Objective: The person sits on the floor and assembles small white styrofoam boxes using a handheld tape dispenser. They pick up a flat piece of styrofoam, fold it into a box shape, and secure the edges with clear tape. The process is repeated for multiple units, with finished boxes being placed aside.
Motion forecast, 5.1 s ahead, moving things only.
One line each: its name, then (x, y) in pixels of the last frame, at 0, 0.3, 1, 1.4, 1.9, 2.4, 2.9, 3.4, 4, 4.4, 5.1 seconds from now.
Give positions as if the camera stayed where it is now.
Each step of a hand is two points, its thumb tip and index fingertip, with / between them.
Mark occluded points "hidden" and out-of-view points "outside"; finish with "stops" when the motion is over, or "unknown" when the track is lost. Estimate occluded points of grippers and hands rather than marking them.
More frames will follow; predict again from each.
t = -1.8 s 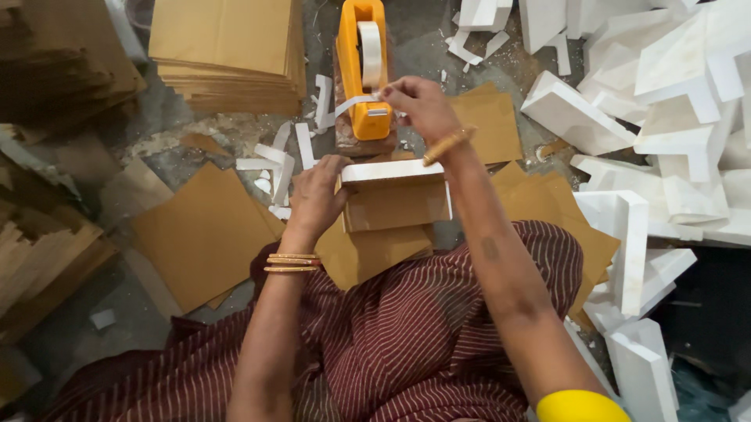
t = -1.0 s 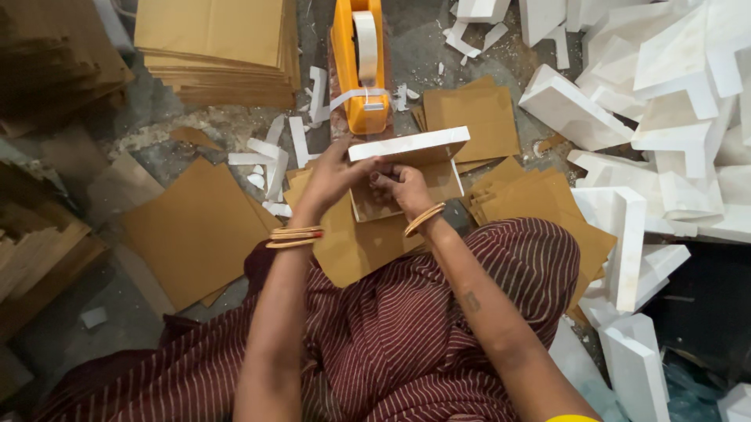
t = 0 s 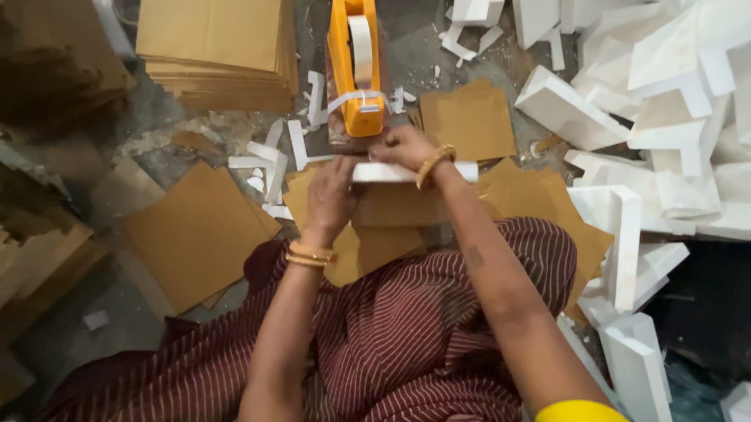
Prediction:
paper-lined styrofoam corner piece: (408, 190) (401, 210) (415, 207) (412, 204) (470, 125) hidden hidden hidden hidden hidden hidden
white L-shaped styrofoam piece: (569, 110) (569, 110) (569, 110) (569, 110) (569, 110) (569, 110) (552, 104) (482, 93) (422, 146) (368, 193) (372, 214)
large brown paper sheet: (358, 240) (358, 240) (358, 240) (358, 240) (358, 240) (358, 240) (358, 240) (378, 213) (341, 221) (347, 230) (361, 221)
left hand: (353, 183)/(356, 161) (359, 207)/(366, 181) (381, 210)/(374, 165) (383, 211)/(364, 164) (339, 199)/(326, 177) (342, 211)/(334, 186) (338, 219)/(324, 176) (329, 206)/(322, 170) (287, 187)/(283, 180) (307, 204)/(300, 197) (305, 193)/(309, 175)
right hand: (377, 157)/(383, 159) (394, 180)/(403, 174) (416, 215)/(400, 184) (414, 216)/(403, 182) (469, 161)/(472, 149) (315, 203)/(305, 171) (558, 130)/(596, 93) (490, 164)/(516, 148) (432, 205)/(452, 191) (394, 237)/(401, 216) (384, 251)/(373, 228)

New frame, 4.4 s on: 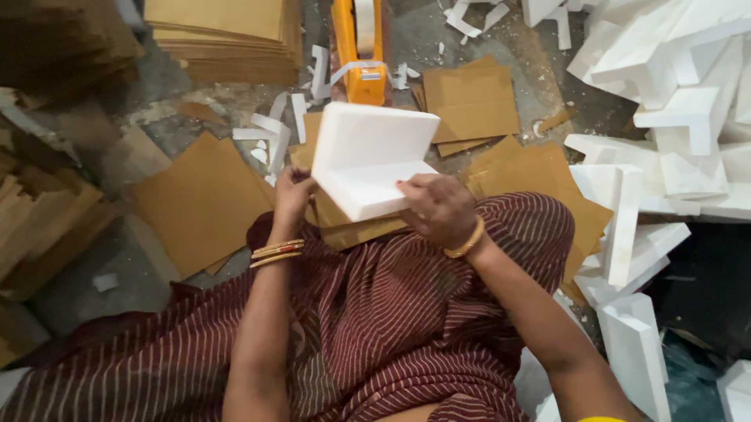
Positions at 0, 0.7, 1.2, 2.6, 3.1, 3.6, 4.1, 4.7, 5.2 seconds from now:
white L-shaped styrofoam piece: (371, 161) (374, 186) (370, 180) (361, 176) (366, 172) (363, 174) (361, 175) (356, 165) (356, 166)
large brown paper sheet: (350, 199) (362, 180) (361, 181) (361, 160) (368, 134) hidden hidden hidden hidden
small brown paper sheet: (471, 103) (471, 103) (471, 103) (471, 103) (470, 89) (463, 95) (379, 196) (355, 184) (355, 186)
left hand: (311, 180)/(305, 173) (309, 164)/(313, 148) (353, 182)/(343, 136) (350, 169)/(338, 144) (348, 171)/(341, 148) (356, 167)/(343, 148) (348, 168)/(344, 142) (351, 167)/(344, 140) (361, 173)/(341, 143)
right hand: (395, 206)/(403, 185) (386, 222)/(375, 199) (369, 210)/(354, 189) (468, 110)/(469, 85) (472, 115)/(471, 66) (493, 98)/(489, 81) (430, 186)/(422, 177) (389, 189)/(387, 181) (367, 172)/(365, 150)

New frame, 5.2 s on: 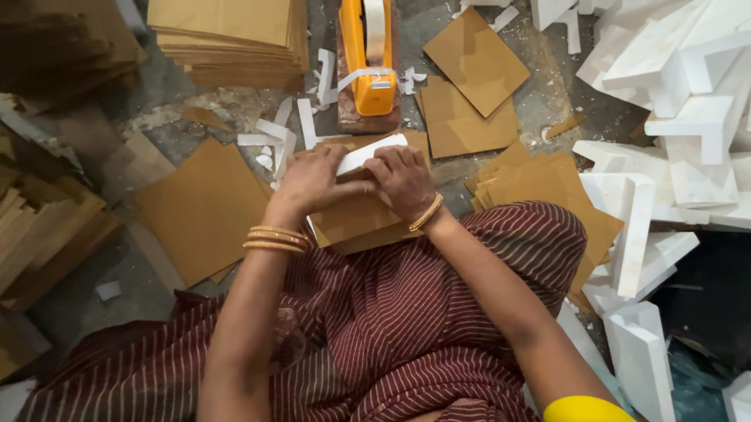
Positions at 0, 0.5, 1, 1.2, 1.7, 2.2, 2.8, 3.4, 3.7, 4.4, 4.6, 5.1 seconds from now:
white L-shaped styrofoam piece: (358, 178) (362, 183) (359, 178) (358, 175) (344, 172) (343, 167) (344, 163) (345, 168) (352, 178) (388, 177) (395, 180) (401, 179)
small brown paper sheet: (358, 202) (368, 198) (366, 193) (365, 190) (356, 185) (355, 181) (356, 178) (356, 183) (358, 191) (387, 192) (394, 194) (401, 192)
left hand: (363, 185)/(342, 154) (345, 183)/(346, 164) (345, 174)/(348, 154) (340, 169)/(344, 147) (343, 162)/(346, 139) (346, 153)/(342, 134) (347, 155)/(344, 127) (338, 156)/(345, 128) (344, 167)/(354, 139) (350, 169)/(352, 147) (346, 175)/(343, 148) (349, 173)/(350, 148)
right hand: (369, 184)/(368, 163) (386, 178)/(405, 122) (378, 176)/(393, 137) (376, 172)/(390, 143) (415, 96)/(408, 89) (392, 141)/(390, 142) (390, 151)/(400, 155) (376, 107)/(370, 114) (385, 136)/(379, 134) (426, 177)/(421, 150) (460, 152)/(443, 123) (385, 77)/(385, 83)

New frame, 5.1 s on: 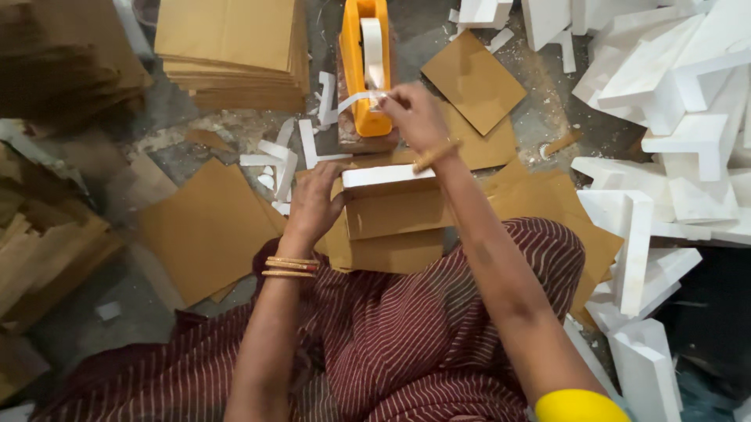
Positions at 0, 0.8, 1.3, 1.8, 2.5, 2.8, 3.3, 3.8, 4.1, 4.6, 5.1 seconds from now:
white L-shaped styrofoam piece: (399, 197) (416, 178) (414, 173) (421, 191) (423, 205) (397, 177) (337, 194) (338, 190) (341, 187) stops
small brown paper sheet: (399, 210) (417, 189) (414, 186) (417, 205) (415, 220) (398, 193) (346, 208) (347, 202) (349, 199) stops
left hand: (348, 192)/(349, 167) (388, 167)/(371, 148) (372, 179)/(361, 143) (370, 190)/(367, 164) (378, 202)/(367, 174) (382, 199)/(348, 160) (342, 177)/(349, 154) (352, 175)/(349, 153) (356, 169)/(354, 149) (354, 167)/(358, 148) (352, 165)/(358, 147)
right hand: (381, 98)/(382, 104) (384, 185)/(381, 185) (398, 141)/(404, 129) (383, 154)/(382, 155) (400, 212)/(401, 177) (426, 184)/(442, 164) (418, 150)/(415, 135) (390, 101)/(388, 102) (392, 178)/(386, 176) (399, 175)/(406, 170) (377, 124)/(370, 133)

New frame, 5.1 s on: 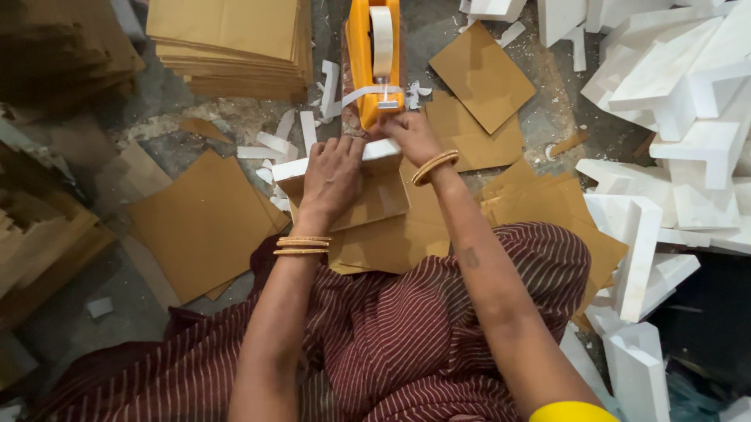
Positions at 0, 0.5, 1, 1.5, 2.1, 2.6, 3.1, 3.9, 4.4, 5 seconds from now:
white L-shaped styrofoam piece: (345, 184) (353, 200) (392, 192) (392, 187) (415, 175) (415, 173) (420, 173) (424, 201) (419, 198) (499, 110)
small brown paper sheet: (353, 197) (353, 216) (392, 204) (393, 199) (414, 187) (415, 184) (419, 187) (416, 216) (410, 214) (509, 120)
left hand: (353, 163)/(360, 145) (373, 200)/(381, 179) (345, 185)/(349, 161) (349, 183)/(349, 156) (364, 174)/(368, 145) (388, 166)/(373, 151) (372, 176)/(365, 143) (371, 193)/(370, 174) (372, 201)/(364, 173) (359, 201)/(354, 182)
right hand: (379, 121)/(371, 130) (406, 169)/(401, 152) (453, 185)/(442, 156) (375, 79)/(376, 85) (382, 185)/(378, 180) (380, 185)/(377, 178) (382, 120)/(389, 126) (397, 167)/(404, 149) (424, 196)/(416, 158) (508, 146)/(513, 140)

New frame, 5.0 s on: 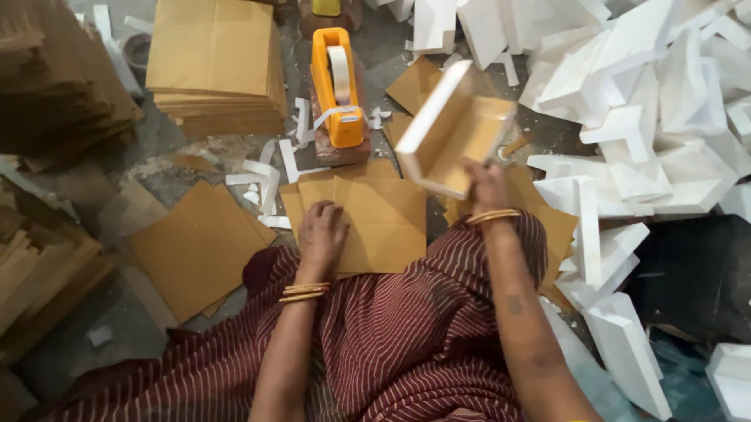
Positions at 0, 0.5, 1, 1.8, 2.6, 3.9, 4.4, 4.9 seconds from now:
white L-shaped styrofoam piece: (434, 23) (434, 23) (434, 23) (454, 86) (351, 254) (354, 218) (350, 218) (346, 209)
small brown paper sheet: (420, 87) (420, 87) (420, 87) (420, 87) (420, 87) (420, 87) (420, 87) (437, 140)
large brown paper sheet: (364, 224) (364, 224) (364, 224) (364, 224) (339, 222) (351, 203) hidden hidden
left hand: (344, 224)/(338, 207) (349, 233)/(338, 209) (359, 234)/(340, 192) (356, 240)/(338, 193) (321, 213)/(305, 204) (344, 213)/(341, 183) (344, 217)/(335, 186) (341, 213)/(333, 190)
right hand: (467, 158)/(473, 153) (266, 245)/(257, 220) (425, 89)/(430, 53) (510, 106)/(526, 90) (409, 234)/(396, 214) (386, 203)/(386, 170) (415, 175)/(420, 154) (452, 157)/(475, 118)

